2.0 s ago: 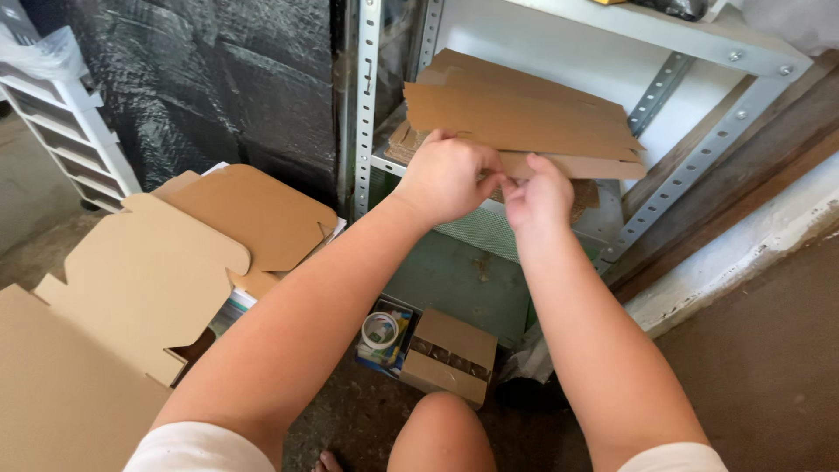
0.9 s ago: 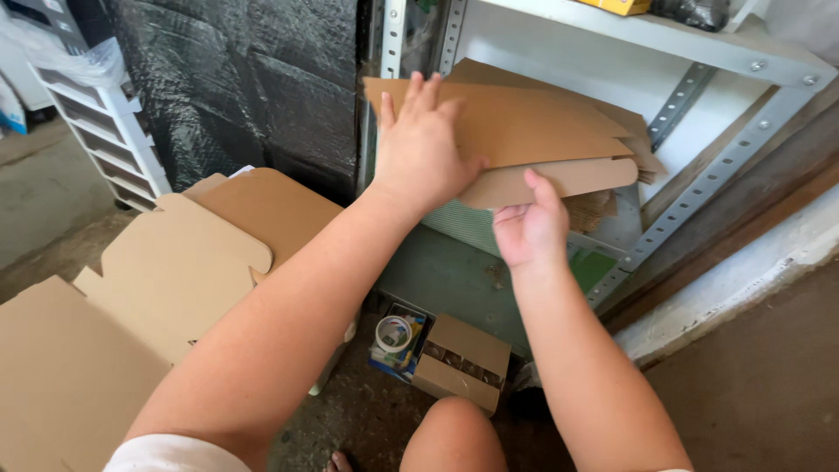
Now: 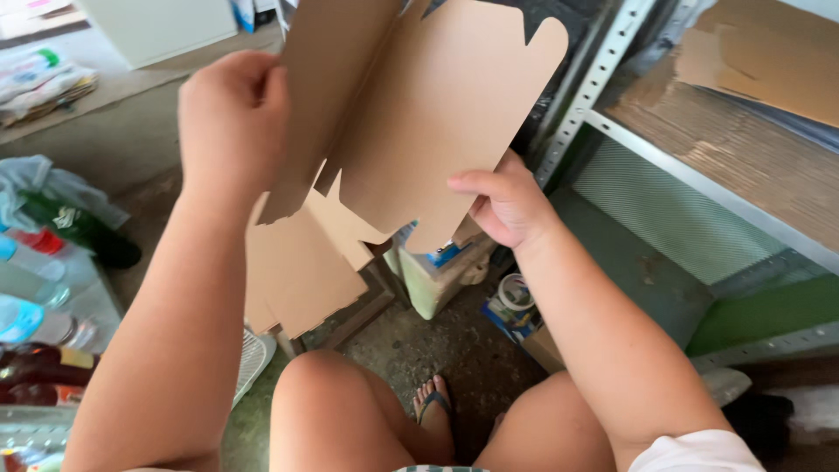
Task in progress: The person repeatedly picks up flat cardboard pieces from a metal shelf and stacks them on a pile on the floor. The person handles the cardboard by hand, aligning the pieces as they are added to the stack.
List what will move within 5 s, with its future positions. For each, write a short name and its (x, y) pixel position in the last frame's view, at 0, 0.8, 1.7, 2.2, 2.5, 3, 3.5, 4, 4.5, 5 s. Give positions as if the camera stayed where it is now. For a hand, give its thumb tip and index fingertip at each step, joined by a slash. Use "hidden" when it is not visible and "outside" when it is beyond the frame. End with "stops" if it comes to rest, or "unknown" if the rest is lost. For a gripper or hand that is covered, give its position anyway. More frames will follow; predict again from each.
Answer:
flat brown die-cut cardboard box blank: (387, 125) (303, 210) (312, 219) (307, 219) (305, 221) (305, 210) stops
flat brown die-cut cardboard box blank: (773, 55) (773, 55) (773, 55) (773, 55) (773, 55) (773, 55) (773, 55) outside outside outside
left hand: (265, 80)/(266, 114) (207, 272)/(207, 267) (243, 287)/(213, 279) (247, 283)/(241, 270) (246, 284)/(240, 270) (239, 275)/(220, 262) (526, 130)/(522, 111) (728, 117)/(708, 115) (693, 116)/(712, 109) (635, 59)/(661, 67)
right hand: (450, 182)/(451, 140) (407, 160)/(399, 148) (396, 190)/(398, 167) (395, 190)/(398, 167) (395, 190)/(398, 168) (444, 191)/(442, 176) (811, 129)/(752, 141) (820, 109)/(798, 121) (838, 127)/outside (827, 155)/(819, 142)

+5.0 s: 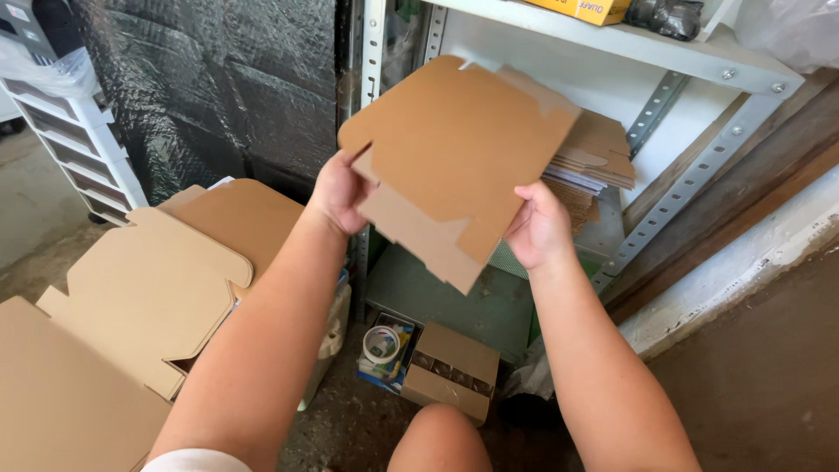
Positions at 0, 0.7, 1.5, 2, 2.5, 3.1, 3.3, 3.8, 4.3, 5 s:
flat brown die-cut cardboard box blank: (452, 164) (364, 219) (76, 216) (27, 325) (86, 352) (99, 350) (100, 348) (98, 350) (99, 337) (99, 337)
left hand: (373, 135)/(395, 138) (253, 224)/(257, 209) (89, 285)/(33, 251) outside outside (16, 454)/outside (21, 451)/outside (23, 448)/outside (112, 314)/(58, 300) (438, 182)/(434, 162)
right hand: (515, 181)/(510, 173) (432, 222)/(423, 205) (65, 324)/(73, 280) (152, 239)/(135, 203) (210, 254)/(194, 247) (220, 287)/(224, 262) (220, 289)/(223, 262) (222, 290)/(222, 261) (304, 226)/(303, 216) (507, 152)/(509, 132)

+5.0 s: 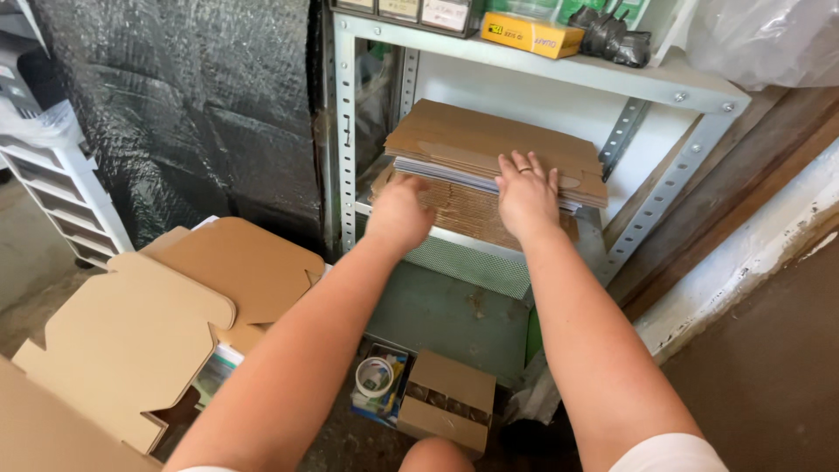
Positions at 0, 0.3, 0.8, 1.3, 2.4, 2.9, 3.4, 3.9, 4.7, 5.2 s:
flat brown die-cut cardboard box blank: (496, 147) (496, 147) (496, 147) (502, 146) (500, 155) (496, 156) (498, 166) (412, 239) (176, 374) (56, 401)
left hand: (432, 213)/(427, 193) (459, 214)/(456, 171) (459, 217)/(446, 172) (456, 217)/(446, 168) (444, 188)/(427, 168) (395, 149)/(435, 153) (335, 162)/(382, 172) (358, 226)/(356, 203) (126, 430)/(72, 415) (150, 418)/(66, 401)
right hand: (500, 179)/(500, 160) (499, 180)/(499, 164) (509, 179)/(503, 175) (517, 172)/(513, 172) (577, 147)/(573, 155) (563, 183)/(583, 164) (577, 192)/(591, 162) (505, 225)/(522, 184) (273, 375)/(274, 329) (180, 403)/(182, 353)

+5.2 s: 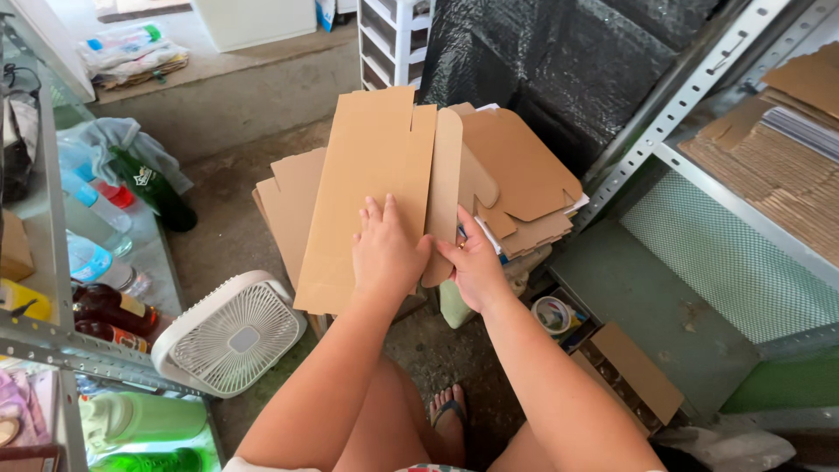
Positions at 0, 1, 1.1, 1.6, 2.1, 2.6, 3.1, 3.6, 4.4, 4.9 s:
flat brown die-cut cardboard box blank: (380, 197) (364, 201) (365, 205) (367, 212) (368, 210) (368, 210) (366, 212) (367, 203) stops
flat brown die-cut cardboard box blank: (810, 79) (810, 79) (810, 79) (810, 79) (810, 79) (810, 79) (810, 79) (810, 79) (810, 79) outside
left hand: (431, 242)/(388, 200) (265, 248)/(253, 232) (272, 256)/(260, 239) (301, 268)/(270, 254) (309, 266)/(297, 254) (329, 264)/(295, 252) (328, 267)/(294, 253) (347, 258)/(317, 237) (828, 179)/(814, 166) outside
right hand: (440, 242)/(452, 206) (465, 167)/(465, 143) (466, 170)/(467, 147) (465, 184)/(471, 168) (462, 184)/(464, 169) (463, 184)/(464, 169) (462, 185)/(463, 171) (543, 183)/(543, 168) outside outside

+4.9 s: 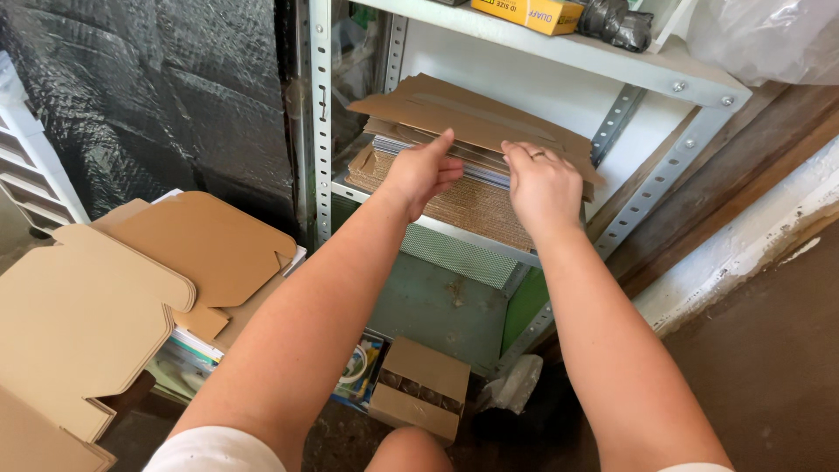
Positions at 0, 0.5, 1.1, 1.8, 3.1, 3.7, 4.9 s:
flat brown die-cut cardboard box blank: (475, 122) (443, 143) (410, 213) (374, 254) (149, 297) outside (34, 379)
left hand: (450, 127)/(444, 148) (432, 143)/(427, 140) (331, 175)/(341, 170) (296, 216)/(284, 203) (79, 261)/(66, 227) outside outside
right hand: (510, 155)/(506, 151) (487, 163)/(484, 148) (477, 177)/(467, 187) (427, 247)/(425, 214) (249, 284)/(247, 260) (163, 291)/(172, 277) (187, 289)/(179, 276)

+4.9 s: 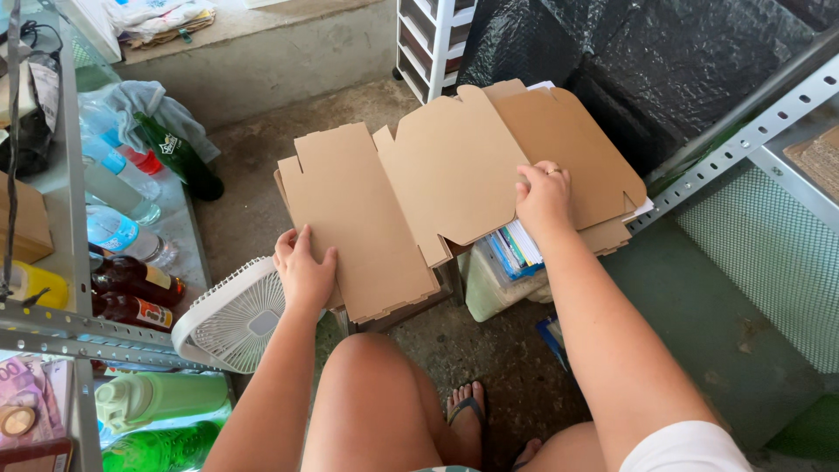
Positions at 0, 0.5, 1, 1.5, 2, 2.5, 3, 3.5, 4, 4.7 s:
left hand: (333, 252)/(307, 229) (359, 252)/(336, 232) (366, 253)/(346, 229) (365, 252)/(344, 229) (361, 254)/(342, 234) (431, 191)/(401, 185) outside outside outside outside
right hand: (520, 186)/(520, 171) (522, 187)/(520, 175) (522, 187)/(521, 173) (520, 188)/(520, 173) (542, 193)/(550, 175) outside outside outside outside outside

